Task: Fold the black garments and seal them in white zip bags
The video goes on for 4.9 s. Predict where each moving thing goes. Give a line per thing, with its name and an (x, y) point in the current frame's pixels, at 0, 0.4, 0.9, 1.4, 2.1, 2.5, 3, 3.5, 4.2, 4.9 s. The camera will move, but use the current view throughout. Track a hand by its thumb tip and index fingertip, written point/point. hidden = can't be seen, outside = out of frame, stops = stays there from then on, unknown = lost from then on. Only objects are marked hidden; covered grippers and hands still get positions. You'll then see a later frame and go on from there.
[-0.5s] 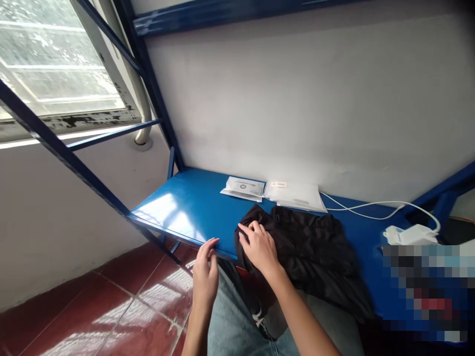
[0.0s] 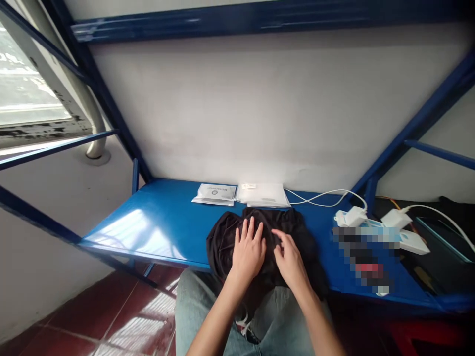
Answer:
black shorts: (269, 235) (273, 230) (278, 228) (286, 237) (286, 230) (294, 236) (294, 236) (294, 236) (296, 237) (281, 250)
white zip bag: (264, 194) (264, 194) (264, 194) (264, 194) (264, 194) (262, 194) (265, 192) (255, 243) (248, 232) (245, 232)
left hand: (263, 238)/(263, 221) (242, 227)/(241, 214) (249, 223)/(249, 212) (297, 244)/(297, 230) (247, 220)/(245, 209) (260, 199)/(258, 194) (258, 189)/(257, 192) (256, 269)/(256, 269) (258, 247)/(257, 246) (255, 250)/(256, 256)
right hand: (278, 241)/(271, 229) (253, 234)/(252, 217) (267, 229)/(260, 209) (308, 251)/(297, 233) (277, 229)/(272, 221) (267, 198)/(269, 189) (270, 197)/(265, 191) (288, 241)/(281, 229) (292, 238)/(291, 217) (285, 245)/(277, 232)

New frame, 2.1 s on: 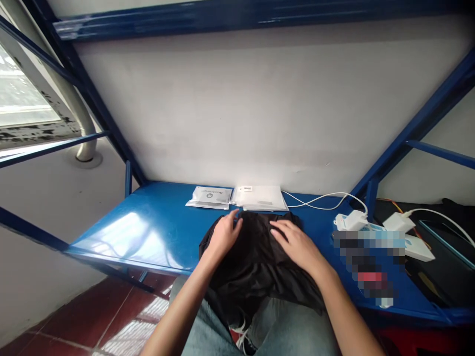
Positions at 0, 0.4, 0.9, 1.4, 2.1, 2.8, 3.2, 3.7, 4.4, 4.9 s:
black shorts: (284, 237) (292, 244) (292, 244) (292, 244) (294, 244) (278, 260) (276, 264) (279, 255) (274, 253) (268, 248)
white zip bag: (260, 197) (259, 198) (261, 197) (251, 252) (243, 240) (240, 241) (247, 237) (247, 235) (245, 242) (244, 243)
left hand: (243, 226)/(241, 214) (257, 203)/(255, 198) (254, 194)/(253, 197) (252, 281)/(251, 280) (254, 256)/(253, 255) (250, 260)/(251, 267) (255, 259)/(258, 262) (250, 264)/(253, 268) (258, 267)/(261, 274) (258, 269)/(262, 276)
right hand: (274, 237)/(269, 227) (265, 203)/(267, 193) (266, 202)/(262, 196) (285, 250)/(278, 237) (291, 246)/(290, 223) (282, 255)/(274, 240) (275, 263)/(266, 248) (275, 248)/(275, 233) (271, 235)/(265, 232) (268, 242)/(265, 229)

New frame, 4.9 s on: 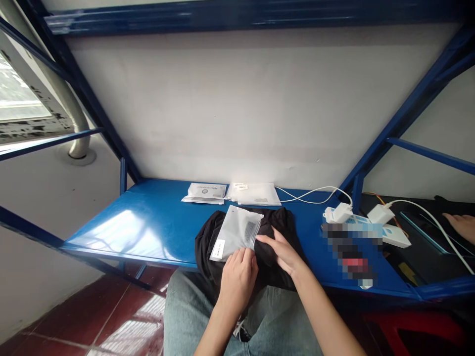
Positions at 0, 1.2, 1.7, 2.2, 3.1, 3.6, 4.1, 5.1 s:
black shorts: (259, 238) (249, 228) (254, 226) (257, 228) (263, 232) (261, 238) (255, 240) (248, 230)
white zip bag: (237, 234) (243, 227) (250, 224) (258, 225) (263, 231) (262, 237) (256, 239) (237, 227)
left hand: (250, 258)/(254, 264) (249, 256)/(253, 258) (251, 257)/(254, 256) (244, 249)/(247, 247) (237, 252)/(240, 254) (241, 236)/(252, 223) (254, 239)/(255, 223) (224, 223)/(224, 210)
right hand: (259, 233)/(257, 221) (254, 218)/(246, 218) (259, 223)/(261, 215) (269, 246)/(271, 229) (254, 250)/(251, 249) (275, 237)/(268, 224) (259, 241)/(256, 223) (256, 222)/(263, 208)

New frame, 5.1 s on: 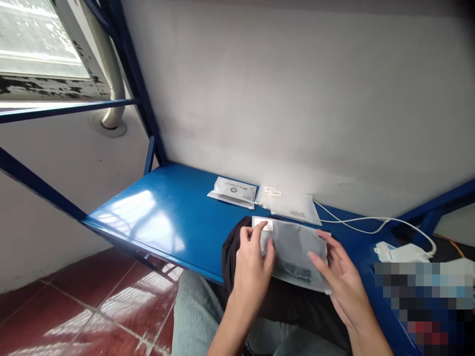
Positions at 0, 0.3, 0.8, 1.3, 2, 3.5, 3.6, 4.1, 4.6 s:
black shorts: (294, 255) (248, 183) hidden hidden hidden hidden hidden hidden hidden
black shorts: (291, 299) (291, 299) (291, 299) (291, 299) (295, 275) (297, 275) (301, 276) (301, 276) (303, 262)
white zip bag: (292, 255) (248, 183) (235, 192) stops
left hand: (267, 240)/(267, 224) (224, 179)/(232, 171) (230, 188)/(231, 181) (240, 194)/(249, 187) (275, 223)/(275, 218) (284, 323)/(304, 293) (279, 311)/(300, 297) (257, 313)/(285, 295) (262, 263)/(259, 266)
right hand: (310, 251)/(314, 231) (262, 185)/(263, 175) (229, 189)/(230, 181) (265, 198)/(262, 191) (328, 242)/(325, 233) outside/(329, 303) outside/(331, 305) (367, 349)/(341, 315) (369, 300)/(355, 308)

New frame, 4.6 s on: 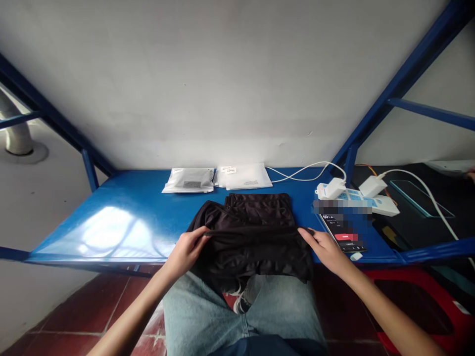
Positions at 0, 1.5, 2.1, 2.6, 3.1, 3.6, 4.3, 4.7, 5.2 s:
black shorts: (257, 222) (252, 224) (245, 227) (257, 224) (255, 221) (253, 222) (277, 224) stops
left hand: (211, 235)/(215, 239) (175, 258)/(181, 247) (180, 258)/(188, 243) (252, 229)/(255, 215) (206, 220)/(208, 210) (216, 221)/(219, 212) (277, 228)/(279, 213) (233, 188)/(232, 183) (227, 188)/(228, 189)
right hand: (299, 232)/(295, 241) (207, 239)/(211, 213) (204, 229)/(198, 223) (267, 230)/(275, 215) (242, 232)/(235, 222) (243, 224)/(233, 211) (292, 225)/(287, 215) (268, 181)/(268, 176) (265, 176)/(265, 172)

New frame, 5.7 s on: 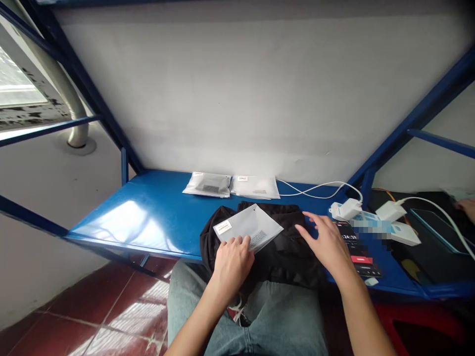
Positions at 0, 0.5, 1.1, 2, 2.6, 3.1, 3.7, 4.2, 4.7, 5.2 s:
black shorts: (291, 233) (292, 235) (299, 234) (273, 234) (264, 228) (259, 228) (253, 228) (247, 230) (249, 228) (247, 240)
white zip bag: (249, 228) (242, 225) (246, 225) (247, 225) (247, 224) (244, 225) (252, 227) (247, 229) (247, 228) (248, 239)
left hand: (248, 251)/(247, 249) (247, 240)/(247, 244) (253, 246)/(252, 244) (258, 247)/(257, 252) (260, 247)/(258, 252) (259, 250)/(258, 255) (253, 255)/(251, 248) (242, 261)/(245, 255) (242, 261)/(246, 261) (221, 264)/(226, 262)
right hand: (294, 227)/(297, 215) (293, 234)/(293, 224) (298, 230)/(296, 216) (268, 234)/(270, 223) (263, 227)/(266, 218) unknown

